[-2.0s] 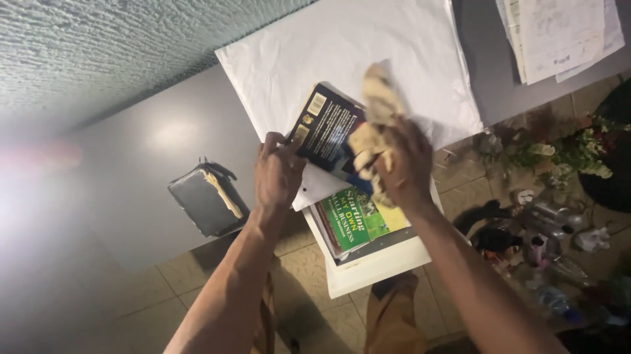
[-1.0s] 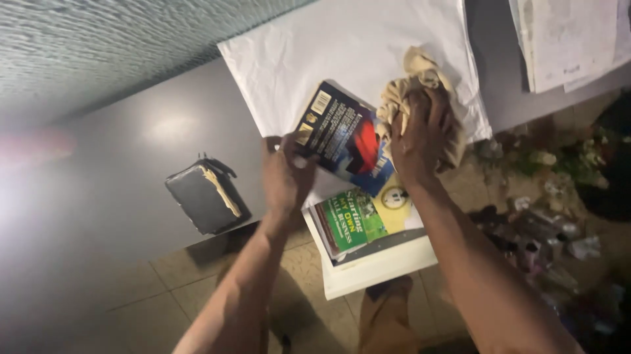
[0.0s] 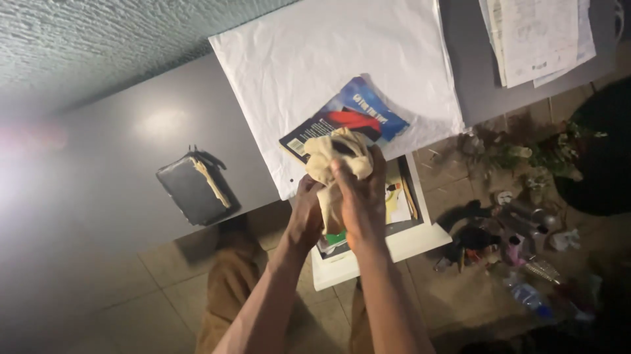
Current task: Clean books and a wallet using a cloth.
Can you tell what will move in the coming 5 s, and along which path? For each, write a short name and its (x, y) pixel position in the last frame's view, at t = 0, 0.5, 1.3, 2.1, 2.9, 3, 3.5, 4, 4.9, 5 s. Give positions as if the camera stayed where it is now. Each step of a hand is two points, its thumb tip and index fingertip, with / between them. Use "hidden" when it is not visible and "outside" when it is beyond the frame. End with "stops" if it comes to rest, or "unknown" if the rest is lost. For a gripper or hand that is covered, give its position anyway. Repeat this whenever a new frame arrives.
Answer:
blue and red Zig Ziglar paperback: (345, 123) (330, 124) (321, 172) (330, 148) (356, 208) (353, 210) (302, 177) (339, 231) (283, 213) (284, 211)
beige cloth: (337, 167) (390, 92) (382, 136) (317, 183) (436, 159) (437, 164) (377, 184) (370, 140) (364, 151) (334, 176)
left hand: (328, 178)/(340, 169) (348, 171)/(359, 169) (321, 195)/(324, 181) (309, 210)/(323, 187) (317, 251)/(320, 207) (322, 245)/(331, 209) (295, 186)/(307, 178) (319, 236)/(329, 228) (333, 215)/(339, 199) (321, 223)/(333, 208)
right hand: (336, 164)/(375, 149) (388, 81)/(405, 80) (379, 133)/(386, 119) (306, 202)/(309, 172) (422, 173)/(430, 154) (417, 176)/(429, 154) (374, 226)/(374, 197) (362, 151)/(360, 142) (355, 173)/(360, 179) (325, 183)/(354, 152)

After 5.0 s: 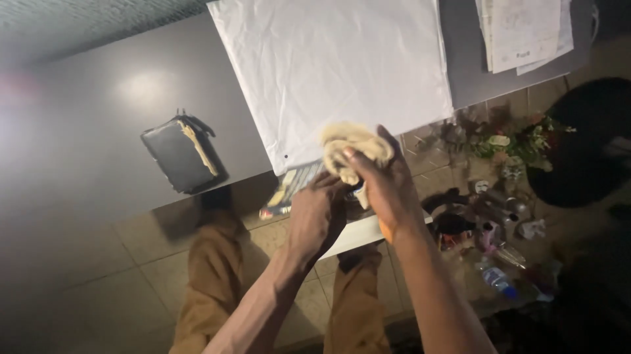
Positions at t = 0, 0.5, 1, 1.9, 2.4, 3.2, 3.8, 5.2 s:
blue and red Zig Ziglar paperback: (299, 187) (364, 181) (346, 107) (351, 102) (364, 120) (350, 112) (367, 111) (391, 136)
beige cloth: (353, 150) (381, 126) (491, 134) (426, 118) (440, 115) (412, 127) (436, 125) (423, 156)
left hand: (335, 199)/(347, 185) (344, 202)/(367, 167) (341, 99)/(343, 87) (350, 115)/(355, 104) (372, 132)/(370, 120) (367, 126)/(366, 115) (378, 127)/(375, 119) (397, 161)/(395, 147)
right hand: (346, 155)/(373, 129) (384, 127)/(374, 126) (545, 127)/(513, 99) (427, 110)/(404, 101) (425, 117)/(425, 112) (399, 137)/(414, 133) (433, 133)/(433, 125) (448, 98)/(435, 90)

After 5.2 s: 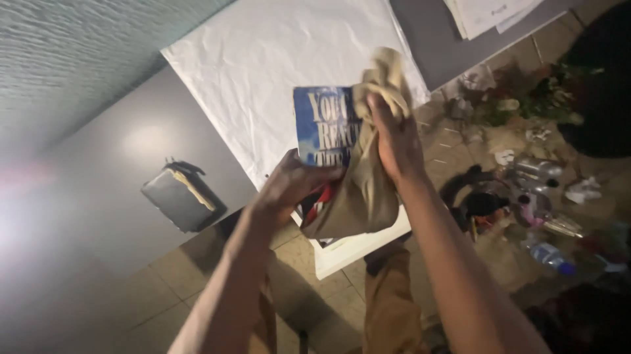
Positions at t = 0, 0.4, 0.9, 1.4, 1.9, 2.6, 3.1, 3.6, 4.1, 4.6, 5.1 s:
blue and red Zig Ziglar paperback: (330, 149) (292, 137) (286, 134) (261, 120) (319, 185) (263, 142) (302, 175) (275, 128) (291, 147) (276, 175) (256, 177)
beige cloth: (370, 162) (358, 170) (340, 180) (302, 159) (325, 101) (300, 145) (320, 110) (356, 195) (338, 147) (307, 104) (282, 133)
left hand: (339, 174)/(340, 159) (303, 152)/(299, 143) (304, 165)/(306, 149) (305, 163)/(313, 161) (307, 200)/(308, 157) (254, 149)/(275, 139) (270, 159)/(292, 150) (251, 134)/(263, 122) (267, 137)/(276, 117) (269, 153)/(284, 130) (258, 177)/(283, 155)
right hand: (373, 100)/(369, 92) (369, 180)/(366, 172) (341, 214)/(338, 174) (348, 155)/(357, 138) (342, 112)/(357, 83) (323, 153)/(321, 132) (328, 94)/(330, 80) (363, 192)/(392, 171) (355, 140)/(360, 125) (294, 107)/(314, 73) (263, 143)/(289, 111)

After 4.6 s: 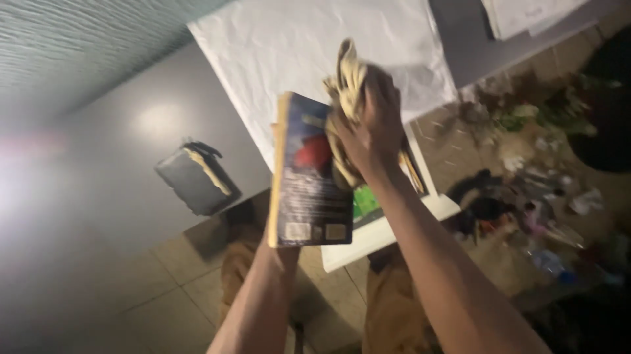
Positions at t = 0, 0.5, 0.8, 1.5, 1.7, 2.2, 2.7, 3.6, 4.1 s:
blue and red Zig Ziglar paperback: (311, 172) (293, 173) (288, 177) (303, 184) (296, 179) (313, 183) (306, 174) (307, 214) (367, 199)
beige cloth: (347, 103) (321, 132) (319, 170) (328, 126) (316, 181) (345, 134) (338, 169) (397, 136) (359, 54)
left hand: (307, 149)/(322, 128) (292, 173)/(319, 153) (279, 166)/(312, 151) (262, 150)/(318, 134) (261, 149)/(313, 133) (282, 168)/(314, 154) (288, 173)/(310, 161) (306, 213)/(327, 193) (341, 187)/(337, 171)
right hand: (335, 106)/(362, 74) (300, 139)/(331, 109) (300, 189)/(326, 156) (310, 143)/(327, 121) (304, 206)/(330, 181) (341, 147)/(363, 128) (337, 196)/(365, 169) (433, 129)/(473, 125) (382, 188)/(384, 166)

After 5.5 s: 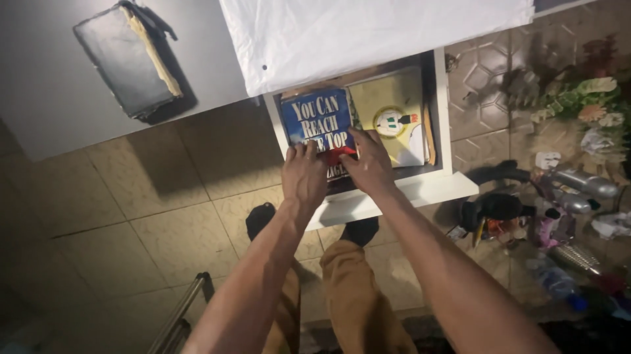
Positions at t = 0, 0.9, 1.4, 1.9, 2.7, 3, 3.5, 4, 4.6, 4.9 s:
blue and red Zig Ziglar paperback: (320, 135) (339, 142) stops
beige cloth: outside outside outside outside outside outside (406, 16) outside outside outside
worn black zip wallet: (130, 61) (124, 50) (109, 7) outside outside outside outside outside outside outside
left hand: (317, 170)/(318, 160) (160, 54)/(77, 41) (140, 24)/outside outside outside outside outside outside outside outside
right hand: (341, 157)/(351, 127) outside outside outside outside outside outside outside outside outside

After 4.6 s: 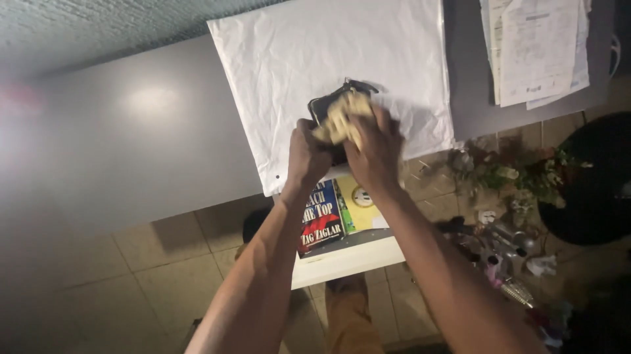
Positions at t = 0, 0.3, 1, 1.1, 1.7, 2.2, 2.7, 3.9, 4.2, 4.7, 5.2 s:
beige cloth: (347, 118) (347, 110) (345, 98) (351, 126) (340, 98) (370, 166) (368, 182) (321, 141) (290, 211) (325, 166) (335, 118)
worn black zip wallet: (337, 116) (337, 118) (331, 132) (333, 116) (333, 136) (347, 129) (348, 124) (319, 141) (311, 145) (312, 130) (319, 166)
left hand: (330, 134)/(316, 130) (336, 140)/(319, 127) (338, 143)/(320, 132) (334, 143)/(316, 133) (337, 144)/(336, 140) (329, 144)/(320, 134) (335, 123)/(332, 117) (322, 160)/(338, 164) (303, 137)/(325, 152) (254, 180)/(320, 134) (304, 148)/(329, 146)
right hand: (350, 140)/(350, 114) (345, 131)/(344, 104) (341, 113)/(351, 86) (350, 146)/(362, 124) (341, 115)/(339, 84) (352, 183)/(353, 158) (367, 187)/(368, 165) (321, 159)/(335, 134) (292, 251)/(299, 208) (338, 187)/(344, 160) (342, 130)/(345, 118)

